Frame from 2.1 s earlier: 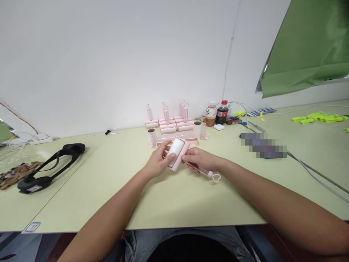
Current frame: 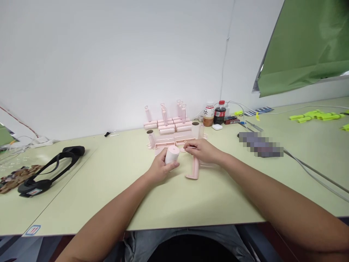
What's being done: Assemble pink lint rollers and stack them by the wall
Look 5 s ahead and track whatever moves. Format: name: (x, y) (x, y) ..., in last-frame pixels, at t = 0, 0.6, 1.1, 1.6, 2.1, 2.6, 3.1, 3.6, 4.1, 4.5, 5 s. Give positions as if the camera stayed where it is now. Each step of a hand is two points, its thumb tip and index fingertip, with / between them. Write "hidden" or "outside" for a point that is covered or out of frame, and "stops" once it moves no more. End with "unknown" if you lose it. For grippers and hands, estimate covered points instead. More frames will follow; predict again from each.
white lint roll: (172, 155) (172, 165) (172, 164) (172, 165) (170, 159) (162, 150) (161, 150) (161, 151) (161, 150) (160, 149) (149, 146)
pink roller frame: (195, 167) (204, 161) stops
clear handle tube: (208, 165) (220, 170) stops
round pink end cap: (174, 149) (181, 164) (181, 163) (181, 163) (182, 155) (175, 168) (174, 168) (172, 169) (172, 170) (175, 170) (177, 173)
left hand: (190, 162)/(186, 155) (184, 171)/(187, 163) (183, 171)/(187, 162) (184, 172)/(187, 162) (184, 165)/(182, 156) (172, 143)/(177, 146) (173, 143)/(177, 146) (174, 144)/(175, 148) (176, 145)/(172, 146) (173, 144)/(171, 144) (164, 145)/(159, 145)
right hand: (197, 149)/(194, 152) (199, 150)/(197, 148) (194, 163)/(186, 162) (194, 164)/(187, 163) (194, 152)/(188, 149) (181, 161)/(179, 163) (178, 160)/(176, 163) (177, 161)/(176, 164) (179, 163)/(177, 165) (180, 162)/(179, 162) (182, 164)/(181, 165)

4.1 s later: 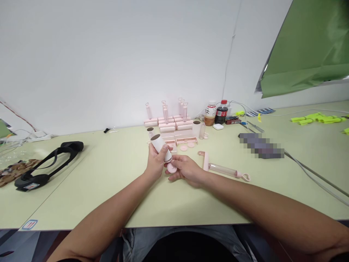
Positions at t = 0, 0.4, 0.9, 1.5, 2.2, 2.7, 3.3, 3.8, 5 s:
white lint roll: (161, 148) (160, 147) (148, 143) stops
pink roller frame: (206, 162) (206, 162) (206, 162) (206, 162) (206, 162) (206, 162) (206, 162) (207, 164) (178, 169)
clear handle tube: (223, 170) (223, 170) (223, 170) (223, 170) (223, 170) hidden hidden (225, 170) (188, 168)
round pink end cap: (168, 159) (170, 160) (171, 165) (162, 173) (167, 167) hidden hidden hidden hidden
left hand: (177, 143)/(172, 144) (174, 142)/(171, 142) (164, 143)/(159, 142) (165, 143)/(161, 143) (178, 172)/(178, 170) (184, 160)/(182, 157) (185, 164)/(183, 160) (188, 169)/(188, 166) (196, 164)/(197, 165)
right hand: (179, 161)/(176, 163) (180, 160)/(179, 161) (182, 163)/(181, 163) (182, 160)/(182, 161) (182, 161)/(180, 159) (198, 142)/(196, 140) (196, 146)/(193, 147) (212, 147)/(221, 148) (195, 175)/(191, 172)

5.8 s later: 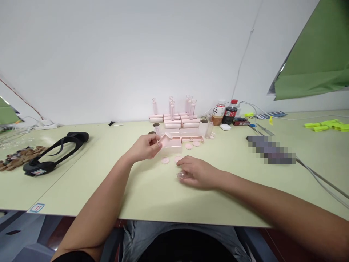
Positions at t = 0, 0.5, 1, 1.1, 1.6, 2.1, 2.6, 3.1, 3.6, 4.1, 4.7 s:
pink roller frame: (164, 139) (173, 153) (176, 159) (176, 159) (174, 157) (174, 156) (175, 155) (169, 156) stops
clear handle tube: (181, 175) (163, 178) (163, 190) (163, 189) (165, 185) (165, 187) (165, 178) (168, 167) (169, 152) (166, 149) (150, 141)
left hand: (172, 144)/(169, 146) (176, 151)/(176, 152) (180, 156)/(180, 158) (180, 156)/(180, 158) (177, 154)/(180, 155) (177, 155)/(180, 156) (175, 154)/(180, 154) (178, 144)/(175, 152) (180, 144)/(175, 146) (182, 143)/(184, 151) (157, 126)/(163, 138)
right hand: (191, 178)/(195, 178) (173, 183)/(176, 176) (173, 198)/(175, 188) (173, 197)/(175, 188) (173, 194)/(176, 187) (173, 195)/(177, 188) (172, 187)/(178, 183) (174, 172)/(177, 169) (182, 161)/(191, 164) (181, 164)/(186, 165) (181, 170)/(187, 165)

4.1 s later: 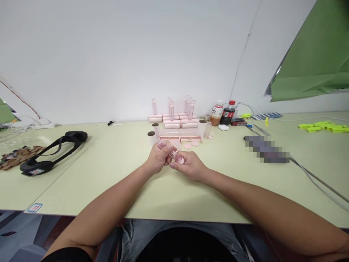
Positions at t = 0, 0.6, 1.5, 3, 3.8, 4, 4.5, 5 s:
clear handle tube: (166, 148) (150, 141) (145, 144) stops
pink heart-loop handle cap: (180, 159) (181, 164) (160, 158) (160, 158) (160, 158) (160, 158) (160, 158) hidden
pink roller frame with handle: (155, 114) (155, 114) (155, 114) (155, 114) (155, 114) (155, 114) (156, 114) (150, 95)
translucent roller cover: (155, 119) (155, 119) (155, 119) (155, 119) (155, 119) (155, 119) (156, 120) (149, 105)
left hand: (182, 143)/(183, 151) (157, 126)/(163, 138) (163, 148)/(155, 148) (161, 160)/(156, 156) (176, 180)/(163, 175) (179, 182)/(164, 177) (180, 179)/(163, 176) (179, 165)/(168, 168)
right hand: (180, 163)/(185, 165) (181, 169)/(186, 165) (173, 144)/(168, 143) (169, 148)/(169, 151) (168, 94)/(165, 91) (164, 101)/(162, 96) (166, 105)/(164, 102) (164, 82)/(163, 82)

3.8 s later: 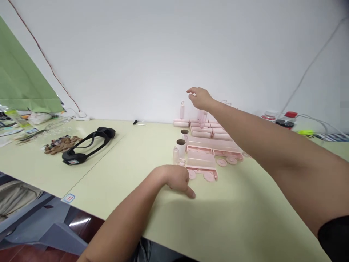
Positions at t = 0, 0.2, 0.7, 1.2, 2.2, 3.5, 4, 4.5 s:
pink roller frame with handle: (182, 119) (182, 119) (182, 117) (182, 97) (323, 135) (256, 156) (249, 189) (260, 207)
white lint roll: hidden hidden hidden (179, 107) (288, 130) (225, 150) (220, 173) (228, 186)
translucent roller cover: (182, 124) (182, 124) (182, 123) (179, 107) (253, 136) hidden hidden (264, 174)
left hand: (205, 200)/(189, 189) (209, 203)/(191, 193) (209, 199)/(190, 192) (210, 183)/(196, 183) (263, 144)/(248, 139) (261, 163)/(242, 150) (249, 188)/(236, 171) (255, 201)/(246, 180)
right hand: (200, 96)/(196, 93) (192, 104)/(190, 98) (193, 107)/(191, 104) (197, 83)/(196, 84) outside/(345, 140) (268, 166)/(255, 155) (280, 161)/(275, 153) (261, 201)/(259, 186)

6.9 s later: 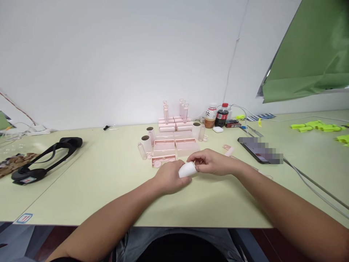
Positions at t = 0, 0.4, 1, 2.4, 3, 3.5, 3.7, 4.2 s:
white lint roll: (187, 170) (172, 150) (157, 144) (153, 142) (162, 146) (184, 159) (201, 141) (207, 141)
round pink end cap: (195, 167) (191, 155) (182, 171) (175, 174) hidden hidden hidden hidden
left hand: (199, 178)/(196, 170) (190, 151)/(185, 150) (164, 138)/(172, 142) (162, 134)/(165, 139) (173, 137)/(175, 142) (202, 163)/(202, 158) (208, 170)/(206, 157) (229, 199)/(220, 170)
right hand: (208, 168)/(199, 166) (201, 150)/(197, 149) (190, 174)/(183, 168) (177, 214)/(173, 192) (194, 194)/(193, 169) (199, 154)/(193, 144) (214, 134)/(211, 127) (219, 135)/(221, 131)

